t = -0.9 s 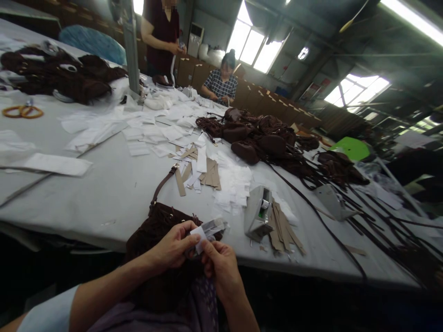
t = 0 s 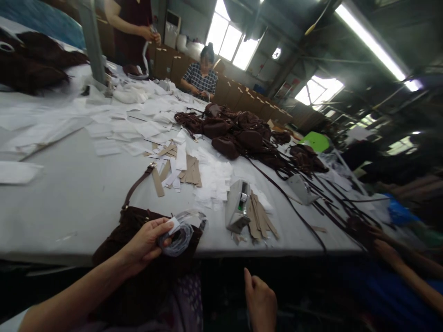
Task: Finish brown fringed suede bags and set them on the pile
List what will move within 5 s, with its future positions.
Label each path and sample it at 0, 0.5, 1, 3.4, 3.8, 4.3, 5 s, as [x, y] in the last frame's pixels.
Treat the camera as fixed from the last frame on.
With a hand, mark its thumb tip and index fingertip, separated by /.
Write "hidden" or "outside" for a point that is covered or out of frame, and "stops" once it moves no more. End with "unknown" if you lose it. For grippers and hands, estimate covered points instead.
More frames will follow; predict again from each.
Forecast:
coiled paper-wrapped bag strap: [176, 238] [177, 240] [176, 238] [176, 250] [174, 254] [154, 259] [200, 201]
left hand: [176, 223]/[174, 232] [175, 228]/[175, 235] [174, 226]/[175, 231] [175, 235]/[175, 247] [175, 236]/[172, 239] [167, 241]/[166, 238] [105, 189]/[104, 190]
right hand: [249, 271]/[246, 283] [251, 210]/[247, 218] [248, 223]/[245, 228] [177, 252]/[181, 243] [177, 254]/[175, 243] [164, 247]/[143, 237] [203, 193]/[203, 182]

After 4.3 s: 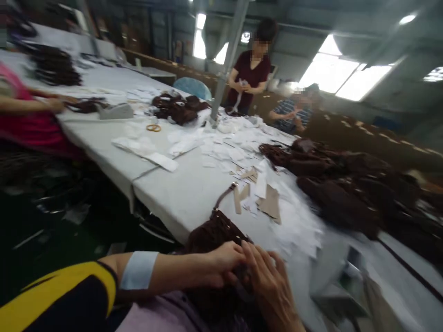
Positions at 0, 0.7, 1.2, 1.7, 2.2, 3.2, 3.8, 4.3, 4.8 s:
brown fringed suede bag: [215, 254] [215, 254] [224, 259] [216, 255] [216, 245] [230, 251] [230, 251] hidden hidden
coiled paper-wrapped bag strap: [244, 272] [285, 242] [273, 232] [267, 221] [265, 219] [267, 211] [256, 228] [264, 225] [264, 225]
white tissue paper sleeve: hidden hidden hidden hidden hidden hidden hidden [309, 238] [342, 203]
left hand: [259, 263]/[256, 259] [215, 193]/[212, 193] [228, 168]/[232, 171] [199, 170]/[204, 167] [218, 169]/[214, 159] [272, 185]/[269, 184] [281, 199]/[277, 209] unknown
right hand: [255, 267]/[245, 244] [292, 235]/[292, 223] [290, 229]/[296, 223] [283, 244]/[287, 241] [278, 222]/[281, 221] [270, 198]/[269, 207] [266, 213]/[267, 218] [314, 227]/[316, 232] [341, 201]/[338, 209]

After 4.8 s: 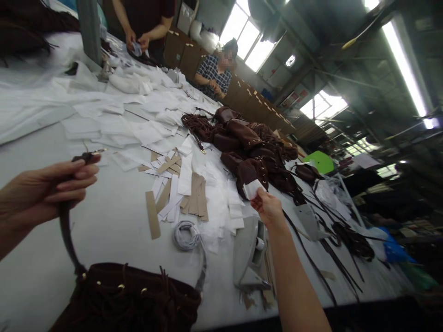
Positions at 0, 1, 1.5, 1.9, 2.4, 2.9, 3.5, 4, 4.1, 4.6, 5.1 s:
white tissue paper sleeve: [253, 189] [186, 307] outside [202, 315] [183, 315] [179, 291] [187, 245] [184, 240] [184, 237] [173, 232] [165, 211]
right hand: [253, 188]/[250, 195] [189, 326]/[178, 322] outside [219, 321]/[210, 298] [205, 315]/[197, 297] [192, 293]/[183, 267] [194, 268]/[193, 240] [181, 254]/[182, 244] [182, 249]/[182, 240] [162, 253]/[153, 243] [145, 226]/[138, 239]

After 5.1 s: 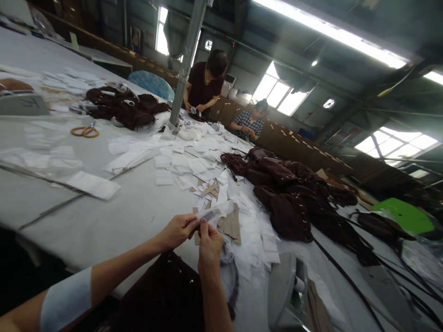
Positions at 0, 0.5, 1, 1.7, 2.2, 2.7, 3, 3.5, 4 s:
brown fringed suede bag: [166, 295] [158, 308] [155, 311] [164, 304] [167, 316] [163, 321] [161, 322] [153, 327] [155, 310]
white tissue paper sleeve: [216, 213] [190, 225] [181, 231] [190, 239] [192, 246] [194, 230] [200, 226] [182, 236] [181, 239]
left hand: [200, 221]/[192, 233] [178, 237]/[182, 240] [166, 242]/[172, 240] [172, 244]/[171, 254] [168, 251]/[172, 255] [169, 239]/[176, 238] [181, 232]/[187, 234] [171, 248]/[173, 254] [166, 244]/[172, 241]
right hand: [205, 219]/[197, 229] [180, 233]/[178, 233] [164, 253]/[159, 253] [211, 237]/[203, 226] [221, 239]/[216, 234] [224, 229]/[222, 223] [221, 228]/[219, 222] [193, 240]/[186, 252] [167, 248]/[163, 257]

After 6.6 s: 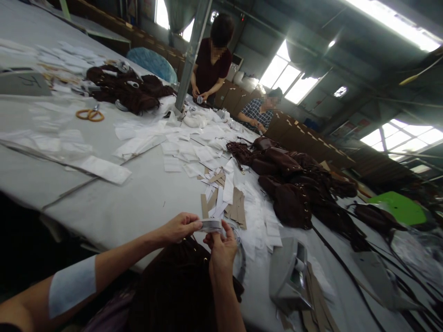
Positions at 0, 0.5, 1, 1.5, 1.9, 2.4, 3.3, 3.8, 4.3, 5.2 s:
brown fringed suede bag: [181, 288] [181, 289] [183, 289] [187, 290] [189, 290] [189, 295] [201, 288] [205, 286] [202, 267] [196, 237]
white tissue paper sleeve: [210, 225] [203, 223] [207, 227] [210, 228] [208, 225] [206, 235] [206, 235] [207, 236] [204, 232] [200, 224]
left hand: [204, 223]/[200, 230] [202, 222]/[202, 228] [207, 226]/[207, 224] [209, 231]/[213, 225] [208, 223]/[205, 228] [213, 229]/[213, 239] [208, 235]/[203, 237] [210, 234]/[205, 236] unknown
right hand: [212, 224]/[219, 219] [199, 228]/[204, 227] [200, 232]/[209, 228] [209, 229]/[211, 233] [209, 236]/[222, 222] [213, 226]/[208, 227] unknown

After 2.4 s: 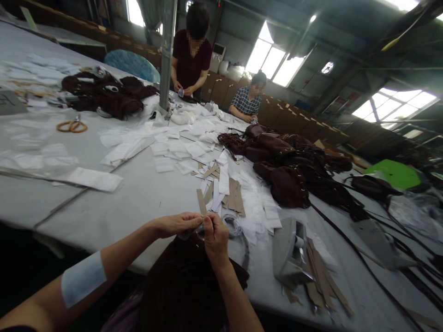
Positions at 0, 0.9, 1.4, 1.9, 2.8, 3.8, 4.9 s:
brown fringed suede bag: [188, 286] [202, 279] [206, 276] [200, 259] [192, 231] [187, 292] [191, 297]
white tissue paper sleeve: [201, 227] [202, 227] [203, 229] [200, 225] [195, 218] [192, 221] [202, 229]

